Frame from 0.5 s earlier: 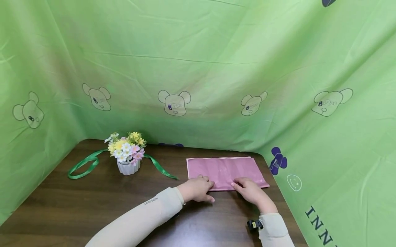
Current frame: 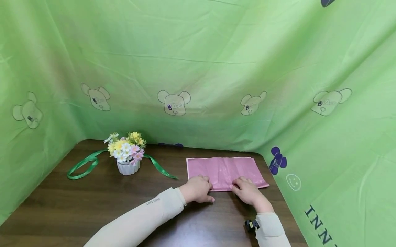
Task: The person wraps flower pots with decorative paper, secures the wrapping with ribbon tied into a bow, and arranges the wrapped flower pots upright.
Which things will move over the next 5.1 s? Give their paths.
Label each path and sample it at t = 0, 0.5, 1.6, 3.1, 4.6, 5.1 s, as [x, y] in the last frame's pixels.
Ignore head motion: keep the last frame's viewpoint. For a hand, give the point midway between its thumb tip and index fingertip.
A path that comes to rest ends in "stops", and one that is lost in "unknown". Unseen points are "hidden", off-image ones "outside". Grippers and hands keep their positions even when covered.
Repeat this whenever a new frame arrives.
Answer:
pink wrapping paper: [226, 174] [225, 174] [222, 182] [224, 197] [216, 203] [208, 203]
left hand: [215, 199] [211, 189] [203, 193] [209, 197] [203, 194] [195, 194]
right hand: [236, 188] [233, 192] [224, 202] [213, 223] [232, 201] [224, 202]

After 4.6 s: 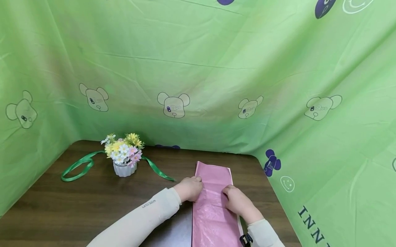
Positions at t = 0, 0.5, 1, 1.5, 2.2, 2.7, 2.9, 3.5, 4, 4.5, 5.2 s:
pink wrapping paper: [214, 204] [206, 204] [200, 205] [202, 206] [203, 207] [203, 206] [204, 207] [204, 208] [204, 209] [205, 209] [196, 208]
left hand: [200, 195] [193, 195] [189, 195] [201, 199] [201, 201] [202, 200] [204, 198] [224, 191] [222, 191] [219, 188] [193, 166]
right hand: [229, 202] [222, 203] [217, 204] [217, 203] [231, 201] stops

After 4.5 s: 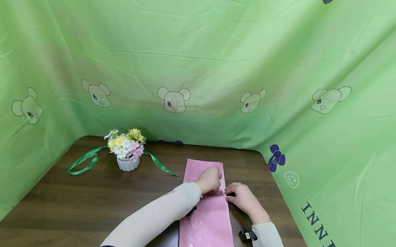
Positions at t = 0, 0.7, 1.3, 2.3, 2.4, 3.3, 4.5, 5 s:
pink wrapping paper: [206, 204] [197, 203] [181, 202] [184, 204] [184, 204] [183, 203] stops
left hand: [221, 183] [193, 161] [154, 166] [145, 186] [145, 186] [154, 199] stops
right hand: [230, 198] [231, 198] [229, 198] [233, 199] [233, 199] [229, 199] [220, 199] [225, 199]

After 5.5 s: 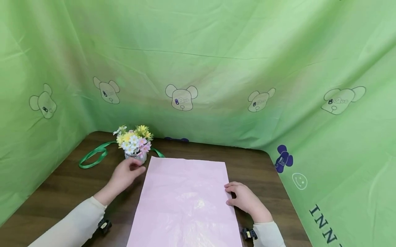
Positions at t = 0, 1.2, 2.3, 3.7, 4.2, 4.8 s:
white pot of flowers: [134, 145] [135, 146] [173, 150] [204, 175] stops
left hand: [145, 168] [138, 152] [175, 159] [203, 182] [203, 183] [164, 188]

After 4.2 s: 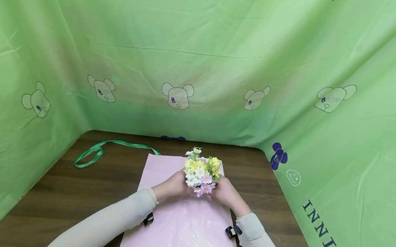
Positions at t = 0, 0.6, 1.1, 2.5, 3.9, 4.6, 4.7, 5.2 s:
white pot of flowers: [202, 175] [202, 175] [202, 175] [202, 175] [213, 169] [218, 166] [218, 167] [217, 170]
left hand: [200, 180] [160, 186] [159, 187] [160, 187] [203, 176] [208, 173] stops
right hand: [210, 185] [210, 185] [211, 185] [208, 185] [218, 176] [211, 191] [210, 191] [212, 173]

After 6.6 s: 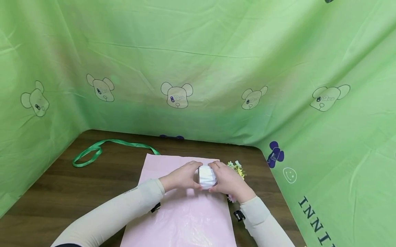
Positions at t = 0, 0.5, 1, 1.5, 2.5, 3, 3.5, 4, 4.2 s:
left hand: [207, 177] [207, 180] [208, 180] [177, 170] [146, 181] [145, 182] [150, 178] [159, 172] [168, 166]

